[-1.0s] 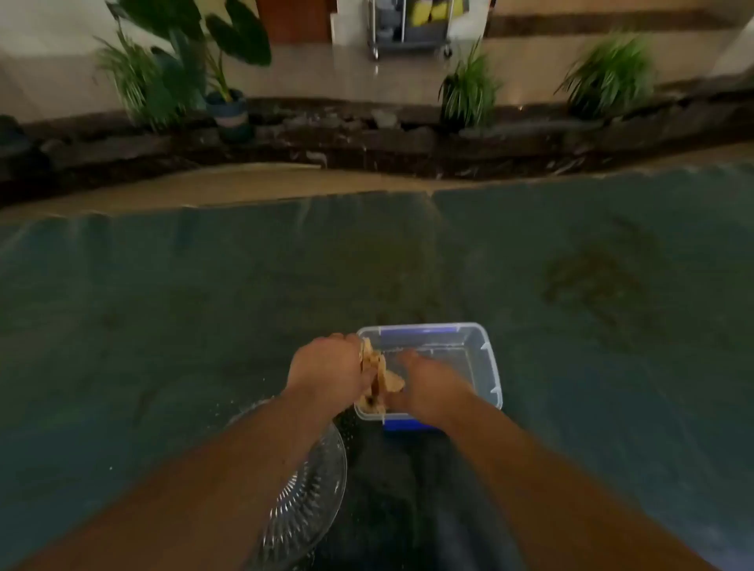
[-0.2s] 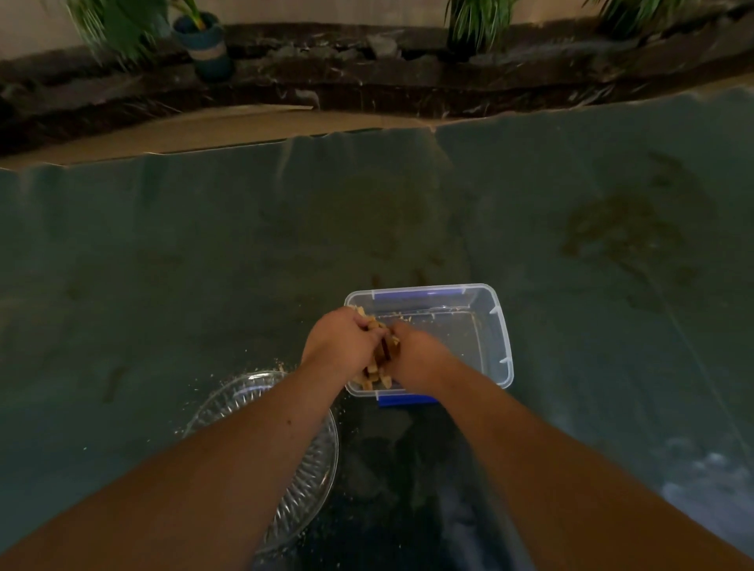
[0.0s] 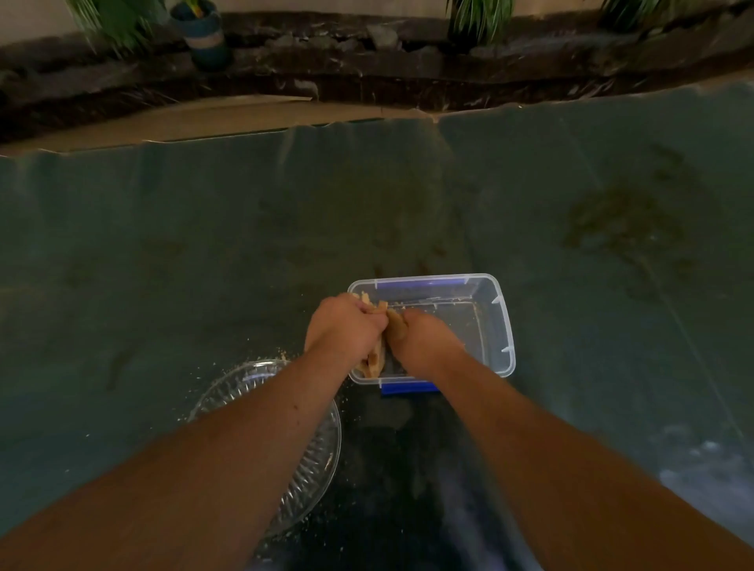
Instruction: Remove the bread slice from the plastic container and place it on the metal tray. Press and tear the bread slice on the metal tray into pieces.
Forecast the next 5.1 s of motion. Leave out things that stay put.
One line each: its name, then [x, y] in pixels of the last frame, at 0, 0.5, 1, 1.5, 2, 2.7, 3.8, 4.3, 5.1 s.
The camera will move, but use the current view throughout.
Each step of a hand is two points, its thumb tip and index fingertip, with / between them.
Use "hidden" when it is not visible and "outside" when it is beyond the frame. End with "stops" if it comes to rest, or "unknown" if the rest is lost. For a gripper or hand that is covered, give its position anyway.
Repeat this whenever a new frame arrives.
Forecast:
toasted bread slice: [372, 320] [285, 321] [224, 431] [223, 419] [211, 413] stops
toasted bread slice: [395, 321] [361, 291] [306, 402] [307, 397] [314, 398] stops
toasted bread slice: [366, 363] [366, 363] [366, 363] [366, 363] [353, 338] [354, 336] [241, 467] [225, 510] [240, 503]
toasted bread slice: [377, 360] [377, 360] [377, 360] [377, 360] [403, 340] [387, 327] [275, 451] [287, 497] [280, 490]
left hand: [383, 311]/[375, 318] [252, 274]/[258, 280] [213, 420]/[198, 383] [223, 453]/[227, 422] [359, 320]/[330, 325] [351, 319]/[340, 319] [237, 464]/[224, 420] [221, 475]/[226, 466] [245, 516]/[244, 465]
right hand: [388, 341]/[391, 335] [347, 317]/[349, 309] [307, 427]/[312, 382] [297, 437]/[285, 410] [415, 327]/[428, 317] [388, 320]/[401, 322] [275, 443]/[285, 404] [279, 458]/[275, 448] [273, 517]/[284, 475]

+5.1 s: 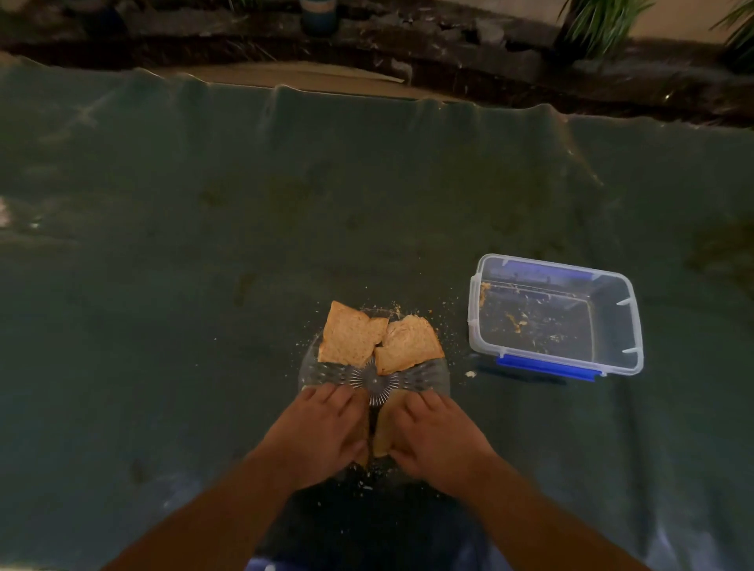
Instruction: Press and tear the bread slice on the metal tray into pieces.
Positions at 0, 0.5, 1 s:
toasted bread slice: [350, 431] [350, 410] [354, 412]
toasted bread slice: [395, 427] [399, 406] [398, 404]
left hand: [367, 441]/[362, 397] [364, 416]/[369, 347] [376, 393]/[359, 336]
right hand: [391, 448]/[397, 416] [394, 418]/[387, 355] [384, 387]/[397, 334]

